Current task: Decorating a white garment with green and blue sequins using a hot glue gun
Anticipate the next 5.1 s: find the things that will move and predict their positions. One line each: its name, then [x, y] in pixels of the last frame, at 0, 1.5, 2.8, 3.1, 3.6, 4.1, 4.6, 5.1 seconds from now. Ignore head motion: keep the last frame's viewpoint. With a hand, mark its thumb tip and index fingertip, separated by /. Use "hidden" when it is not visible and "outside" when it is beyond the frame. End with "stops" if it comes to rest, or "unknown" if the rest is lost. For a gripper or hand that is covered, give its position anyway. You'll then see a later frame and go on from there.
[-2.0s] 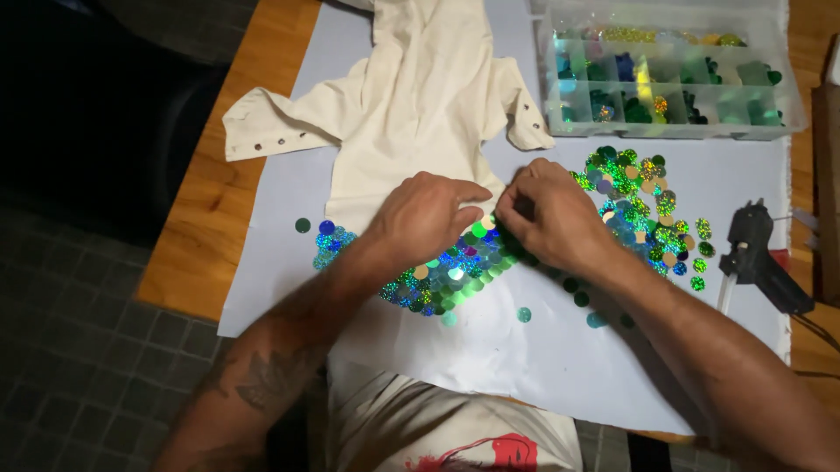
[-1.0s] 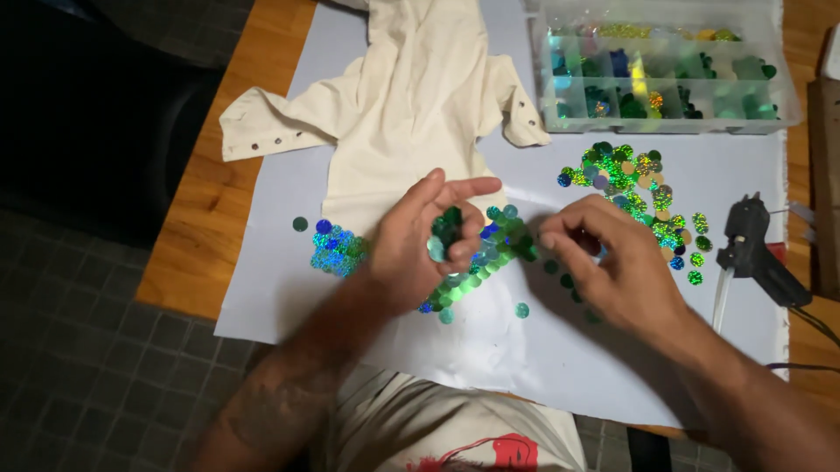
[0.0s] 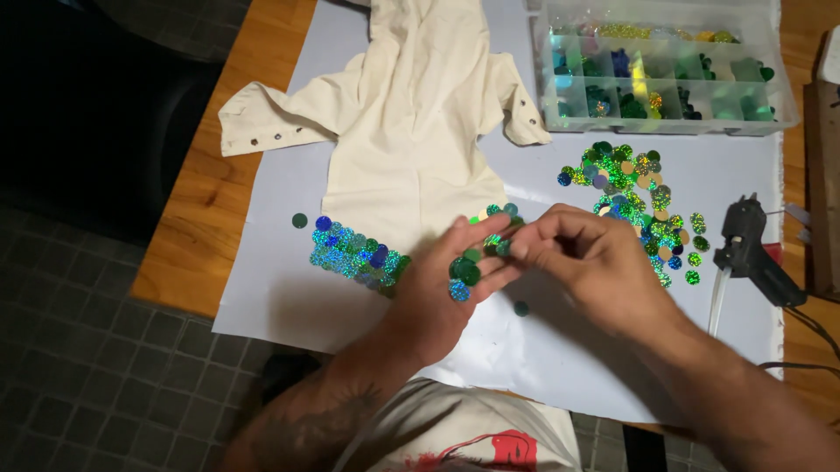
green sequin: [504, 248] [494, 212] stops
left hand: [461, 222]/[507, 219] [487, 174]/[463, 186] [445, 222]/[466, 223] [443, 227]/[466, 228] [445, 225]/[467, 225] stops
right hand: [516, 244]/[518, 252] [501, 203]/[512, 195] [498, 253]/[478, 231] [496, 256]/[474, 232] [496, 245]/[479, 224] [501, 241]/[486, 220] [499, 244]/[482, 217] [505, 236]/[493, 214]

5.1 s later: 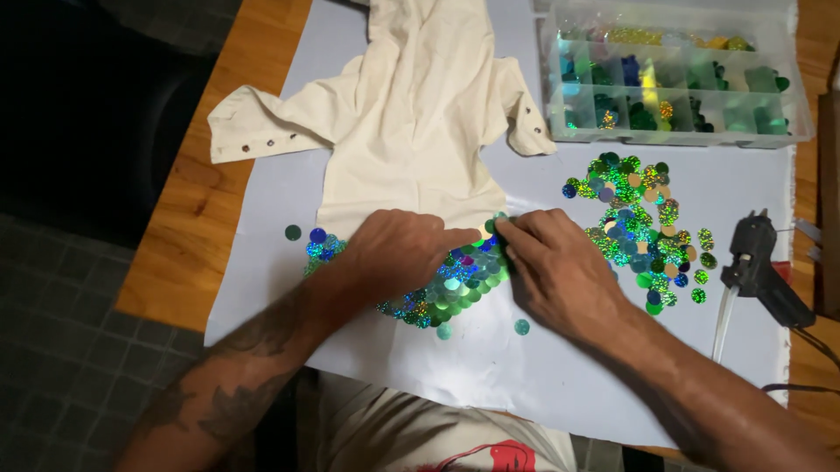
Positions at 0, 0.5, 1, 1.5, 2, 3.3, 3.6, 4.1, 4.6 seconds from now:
left hand: [443, 238]/[473, 233] [452, 235]/[485, 229] [447, 233]/[491, 232] [424, 250]/[459, 250] [422, 247]/[459, 247] [494, 172]/[481, 175] [502, 196]/[493, 184] [461, 223]/[447, 205] [436, 239]/[427, 214]
right hand: [508, 251]/[495, 227] [510, 250]/[495, 226] [527, 251]/[497, 225] [506, 272]/[474, 245] [518, 276]/[481, 247] [475, 312]/[480, 243] [472, 322]/[481, 243] [476, 308]/[477, 238] [475, 310]/[471, 250]

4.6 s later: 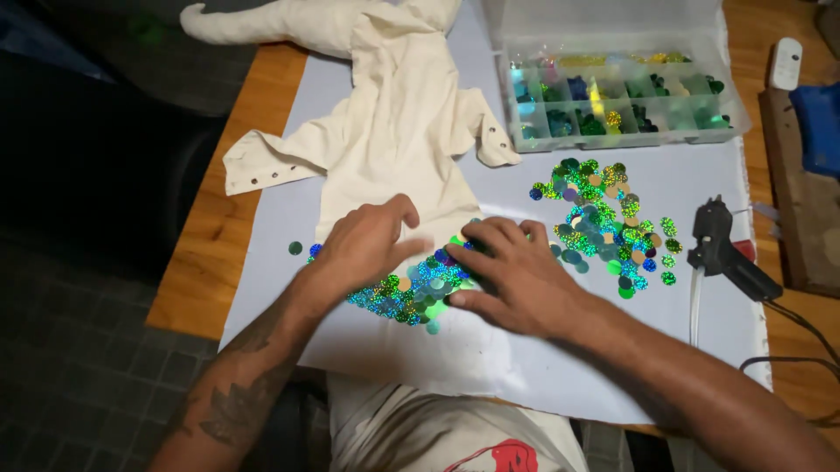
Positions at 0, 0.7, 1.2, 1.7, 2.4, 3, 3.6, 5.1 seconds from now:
black hot glue gun: [722, 249] [713, 241] [727, 212] [543, 228] [518, 207] [524, 202] [520, 201] hidden
handful of green and blue sequins: hidden [393, 258] hidden hidden hidden hidden hidden [452, 268]
left hand: [418, 243]/[410, 223] [405, 245]/[426, 232] [474, 310]/[507, 296] [623, 267]/[662, 245] [584, 220]/[596, 199] [572, 208]/[583, 203] [573, 200]/[579, 202] [400, 224]/[480, 218]
right hand: [453, 298]/[448, 249] [717, 272]/[726, 208] [719, 257]/[740, 204] [627, 231]/[629, 256] [514, 215]/[561, 231] [547, 227]/[542, 216] [542, 227]/[544, 214] [630, 241]/[626, 183]

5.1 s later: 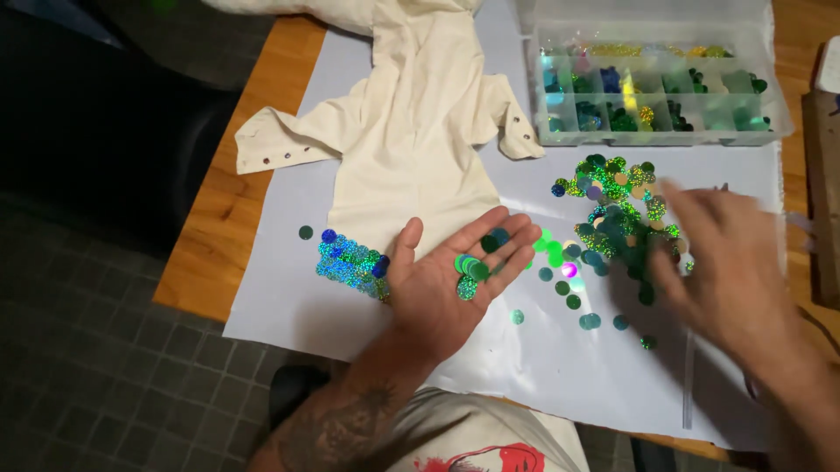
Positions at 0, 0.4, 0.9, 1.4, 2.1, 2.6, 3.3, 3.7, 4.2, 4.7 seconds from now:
glittery blue-green sequin: hidden hidden hidden [491, 271] [495, 226] [492, 222] [510, 211] [499, 219] stops
left hand: [421, 219]/[506, 216] [411, 218]/[498, 208] [406, 218]/[508, 204] [402, 218]/[511, 203] [464, 269]/[497, 243] [492, 235]/[500, 238] [486, 215]/[488, 210] [486, 209]/[488, 206] [483, 207]/[482, 205] [481, 205]/[480, 201]
right hand: [663, 250]/[664, 188] [508, 241]/[496, 215] [479, 250]/[481, 243] [479, 256]/[484, 251] [502, 218]/[502, 219] [496, 220]/[497, 219] [517, 213]/[518, 214] [509, 215]/[509, 219] [510, 217]/[517, 219] [511, 204]/[518, 208]

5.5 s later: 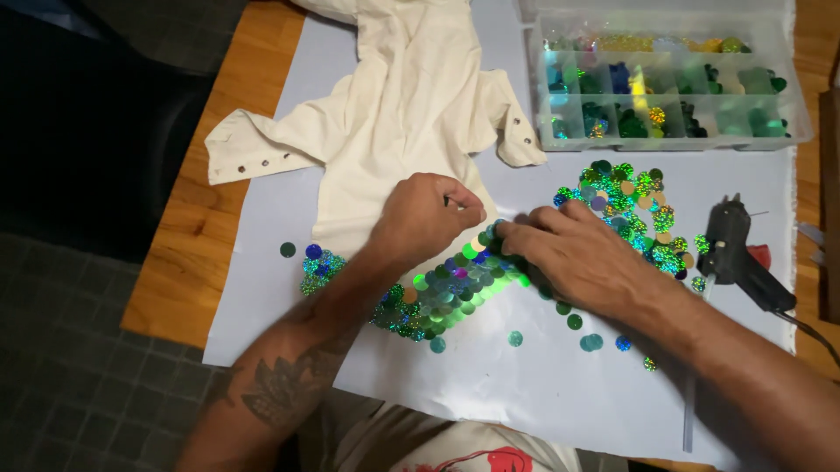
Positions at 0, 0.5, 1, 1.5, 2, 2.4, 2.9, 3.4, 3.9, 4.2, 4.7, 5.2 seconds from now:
white garment with sequin trim: [398, 149] [398, 149] [412, 138] [409, 127] [416, 133] [417, 123] stops
left hand: [477, 216]/[475, 212] [409, 193]/[407, 188] [471, 214]/[479, 199] [481, 161]/[476, 158] [457, 159]/[453, 150] [404, 213]/[402, 200] [512, 201]/[528, 177] [500, 220]/[518, 179] [393, 243]/[411, 244] [300, 255]/[328, 259] [391, 322]/[410, 324] [530, 335]/[532, 323]
right hand: [525, 248]/[500, 242] [584, 247]/[565, 223] [527, 374]/[515, 338] [552, 376]/[545, 348] [541, 313]/[530, 273] [543, 237]/[526, 219] [549, 203]/[543, 202] [722, 244]/[699, 251] outside/[838, 246] [767, 166]/[789, 181] [755, 291]/[755, 239] [659, 339]/[664, 285]

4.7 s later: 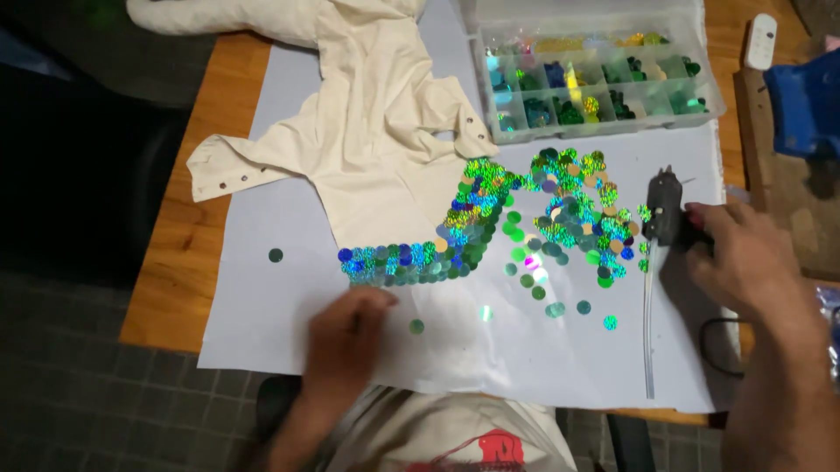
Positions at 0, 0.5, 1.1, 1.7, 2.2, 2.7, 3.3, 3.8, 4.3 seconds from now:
left hand: [372, 307]/[390, 307] [501, 308]/[501, 296] [537, 250]/[556, 231] [489, 221]/[479, 204] [475, 211]/[467, 208] [470, 231]/[469, 216] [425, 346]/[371, 298] [487, 388]/[425, 326] [590, 372]/[548, 289]
right hand: [698, 249]/[694, 203] [610, 295]/[610, 246] [583, 289]/[570, 247] [553, 194]/[527, 182] [550, 224]/[522, 212] [516, 274]/[510, 254] [525, 283]/[511, 258] [538, 275]/[524, 258] [549, 260]/[529, 244]

